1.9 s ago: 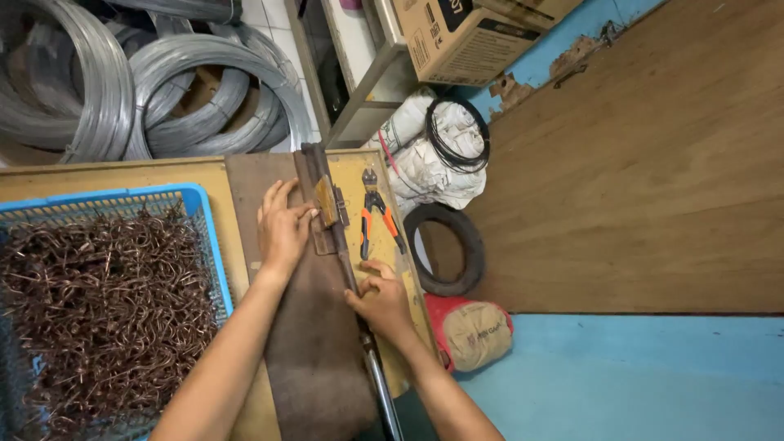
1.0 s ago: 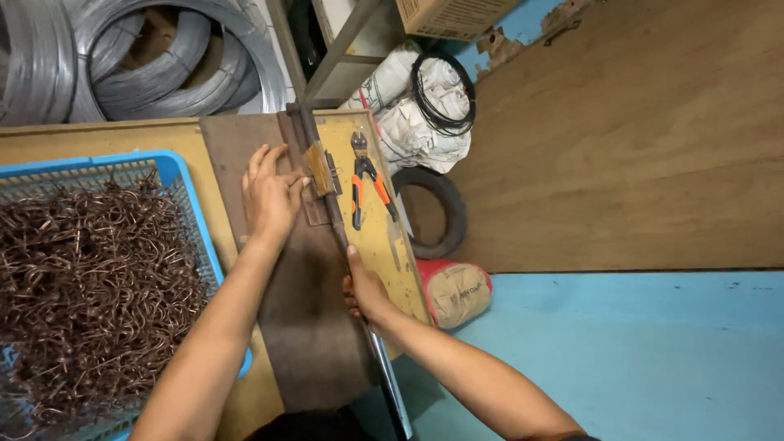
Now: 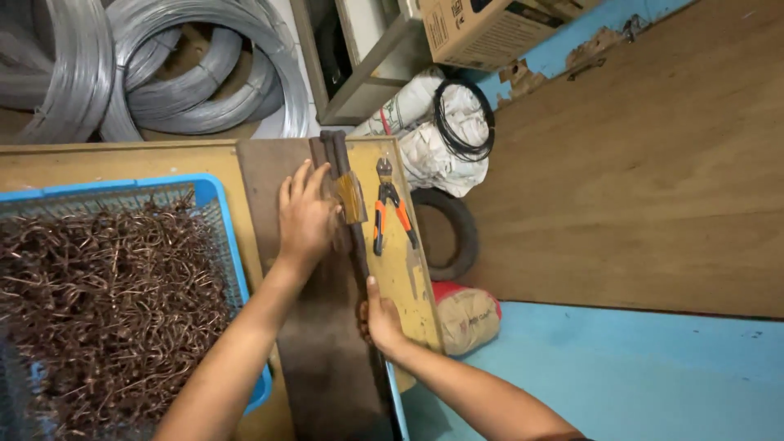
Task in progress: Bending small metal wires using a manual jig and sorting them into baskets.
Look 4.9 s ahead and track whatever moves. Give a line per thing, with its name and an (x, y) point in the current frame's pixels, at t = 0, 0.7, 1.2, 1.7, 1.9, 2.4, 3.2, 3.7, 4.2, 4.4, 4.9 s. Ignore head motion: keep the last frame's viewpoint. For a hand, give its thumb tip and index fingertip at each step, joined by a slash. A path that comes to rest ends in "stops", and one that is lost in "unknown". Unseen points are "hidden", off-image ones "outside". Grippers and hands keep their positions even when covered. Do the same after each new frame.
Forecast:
long metal jig lever: (366, 288) (366, 292) (365, 296) (365, 304) (374, 309) (404, 302) (400, 312) (366, 310) (357, 322) stops
small copper-colored wire: hidden hidden hidden hidden hidden (337, 223) (345, 249) (300, 285) (280, 337) (269, 383) (103, 402)
left hand: (340, 206)/(337, 214) (342, 215)/(340, 209) (335, 205)/(333, 208) (333, 214)/(330, 213) (331, 215)/(331, 210) (333, 224)/(332, 217) (335, 255)/(334, 248) (284, 298)/(285, 291) (258, 358)/(261, 350) (244, 408)/(251, 397) (72, 429)/(93, 416)
right hand: (373, 280)/(362, 321) (370, 280)/(360, 322) (366, 282)/(358, 321) (356, 309)/(376, 311) (365, 310)/(383, 314) (386, 291)/(407, 299) (381, 296)/(396, 301) (354, 306)/(374, 311) (353, 305)/(369, 297) (287, 365)/(285, 342) (130, 410)/(132, 393)

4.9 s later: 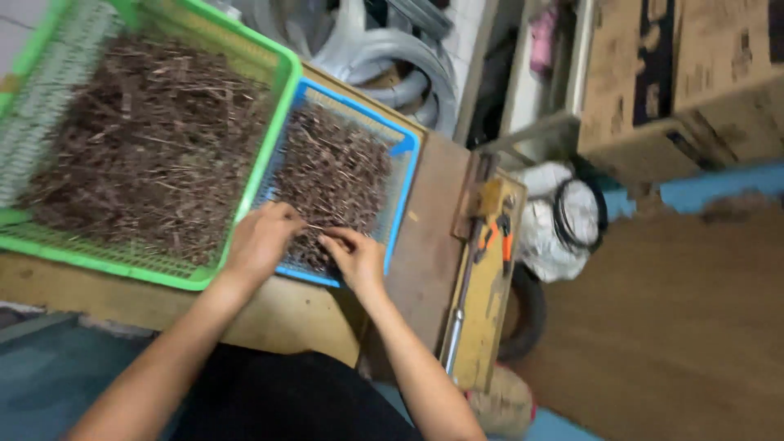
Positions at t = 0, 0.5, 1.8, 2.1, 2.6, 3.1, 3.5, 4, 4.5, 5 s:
long metal jig lever: (464, 279) (464, 279) (464, 279) (464, 279) (464, 279) (471, 286) (504, 284) (512, 279) (493, 281) (485, 283)
small copper-colored wire: hidden hidden (219, 158) (294, 172) (433, 203) (463, 194) (466, 205) (475, 206) stops
left hand: (299, 230)/(305, 233) (262, 211)/(268, 204) (201, 188)/(198, 167) (263, 182)/(272, 171) (414, 199)/(417, 198) (452, 193)/(452, 192) (456, 204)/(455, 201) (468, 205)/(469, 201) (477, 207)/(476, 205) (476, 208)/(475, 206)
right hand: (322, 243)/(327, 234) (291, 192)/(292, 188) (237, 149)/(239, 142) (321, 169)/(321, 166) (447, 207)/(446, 203) (459, 285)/(469, 295) (488, 281)/(500, 294) (496, 279)/(507, 289) (478, 281)/(488, 293) (468, 283)/(481, 296)

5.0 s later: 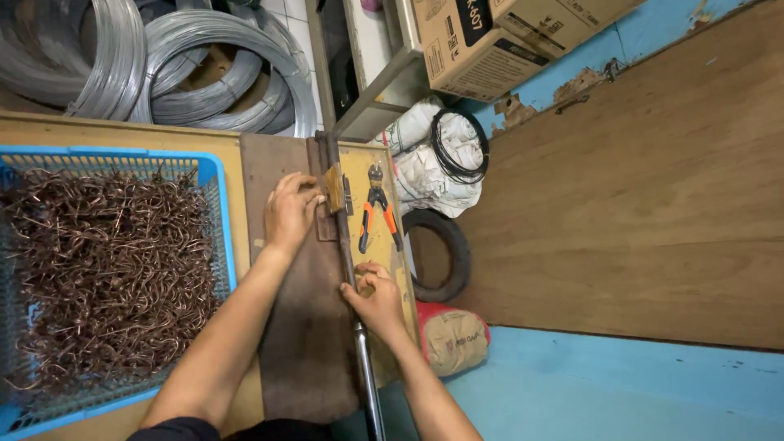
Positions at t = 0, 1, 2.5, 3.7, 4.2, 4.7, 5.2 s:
long metal jig lever: (353, 287) (357, 285) (352, 277) (353, 284) (351, 285) (369, 271) (374, 273)
small copper-colored wire: (328, 198) (334, 198) hidden hidden (329, 204) (330, 208) (332, 216)
left hand: (322, 200)/(320, 197) (329, 199)/(327, 195) (329, 195)/(328, 197) (330, 194)/(325, 200) (326, 207)/(324, 204) (326, 211)/(327, 206) (325, 217)/(327, 212)
right hand: (340, 290)/(360, 296) (362, 263)/(357, 309) (354, 267)/(347, 311) (353, 272)/(345, 306) (342, 286)/(359, 294) (359, 268)/(374, 276) (362, 264)/(375, 272)

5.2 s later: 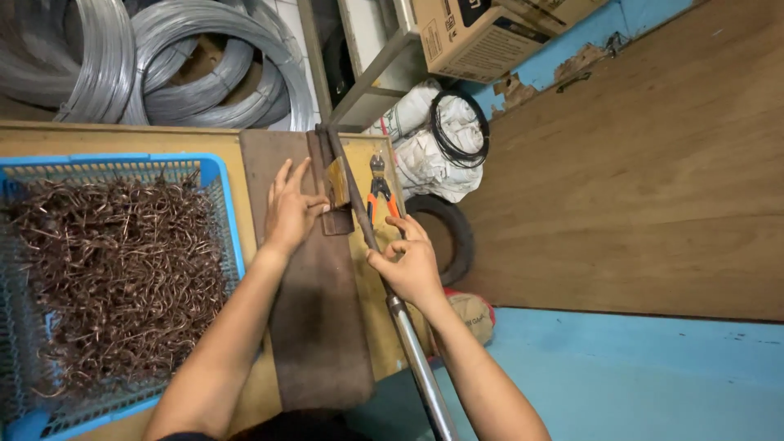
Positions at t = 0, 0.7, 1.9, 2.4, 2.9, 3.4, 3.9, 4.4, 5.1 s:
long metal jig lever: (381, 267) (364, 278) (341, 278) stops
small copper-colored wire: (334, 208) (309, 229) (171, 300) hidden hidden hidden hidden hidden hidden
small copper-colored wire: hidden hidden hidden hidden hidden hidden outside (72, 286) (299, 231)
left hand: (328, 209)/(329, 205) (296, 233)/(296, 228) (160, 317)/(155, 312) (161, 276)/(164, 271) outside outside outside (61, 321)/(72, 295) (279, 241)/(288, 235)
right hand: (368, 258)/(381, 265) (355, 274)/(367, 282) (179, 292)/(184, 274) (199, 238)/(208, 233) outside outside outside (72, 279)/(82, 260) (320, 220)/(314, 220)

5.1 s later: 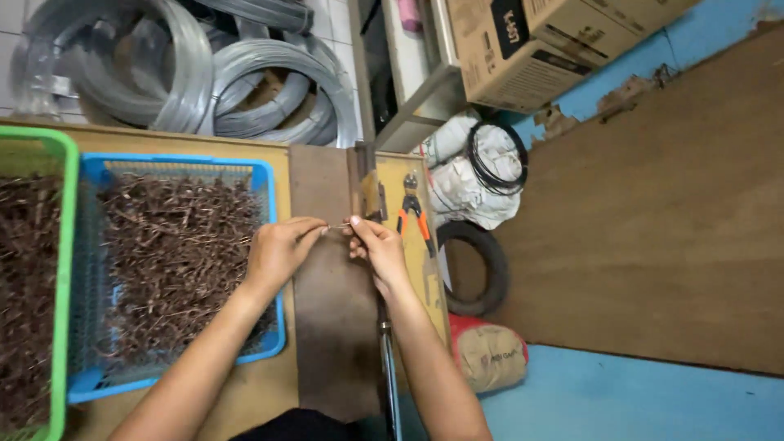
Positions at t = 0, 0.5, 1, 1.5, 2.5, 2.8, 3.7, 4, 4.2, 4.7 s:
long metal jig lever: (381, 294) (381, 284) (390, 287) (406, 272) (390, 284) (392, 281) (384, 273) stops
small copper-colored wire: (336, 228) (345, 205) (347, 206) (361, 204) (369, 200) (369, 202) hidden hidden hidden hidden
left hand: (319, 234)/(326, 230) (332, 206)/(333, 204) (334, 208)/(334, 205) (354, 207)/(354, 203) (363, 203)/(363, 199) stops
right hand: (355, 221)/(349, 222) (370, 277)/(383, 277) (380, 288)/(397, 294) (395, 277)/(411, 285) (392, 271)/(373, 300) (400, 265)/(390, 308) (391, 274)/(377, 317) (390, 270)/(377, 312) stops

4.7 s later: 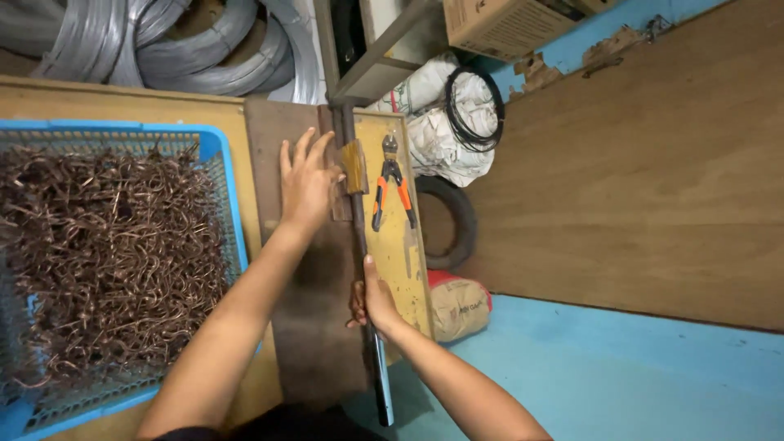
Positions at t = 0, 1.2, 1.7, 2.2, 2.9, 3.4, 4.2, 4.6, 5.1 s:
long metal jig lever: (365, 263) (393, 267) (397, 264) (379, 275) (351, 278) stops
small copper-colored wire: hidden (342, 193) (346, 199) (332, 219) (295, 272) (151, 310) hidden hidden hidden
left hand: (343, 179)/(338, 177) (338, 198)/(339, 193) (337, 201)/(338, 196) (318, 228)/(318, 223) (273, 283)/(277, 278) (124, 333)/(127, 323) outside outside outside
right hand: (370, 256)/(359, 305) (383, 271)/(403, 272) (388, 264)/(405, 267) (367, 276)/(386, 281) (341, 266)/(352, 242) (167, 292)/(174, 280) outside outside outside

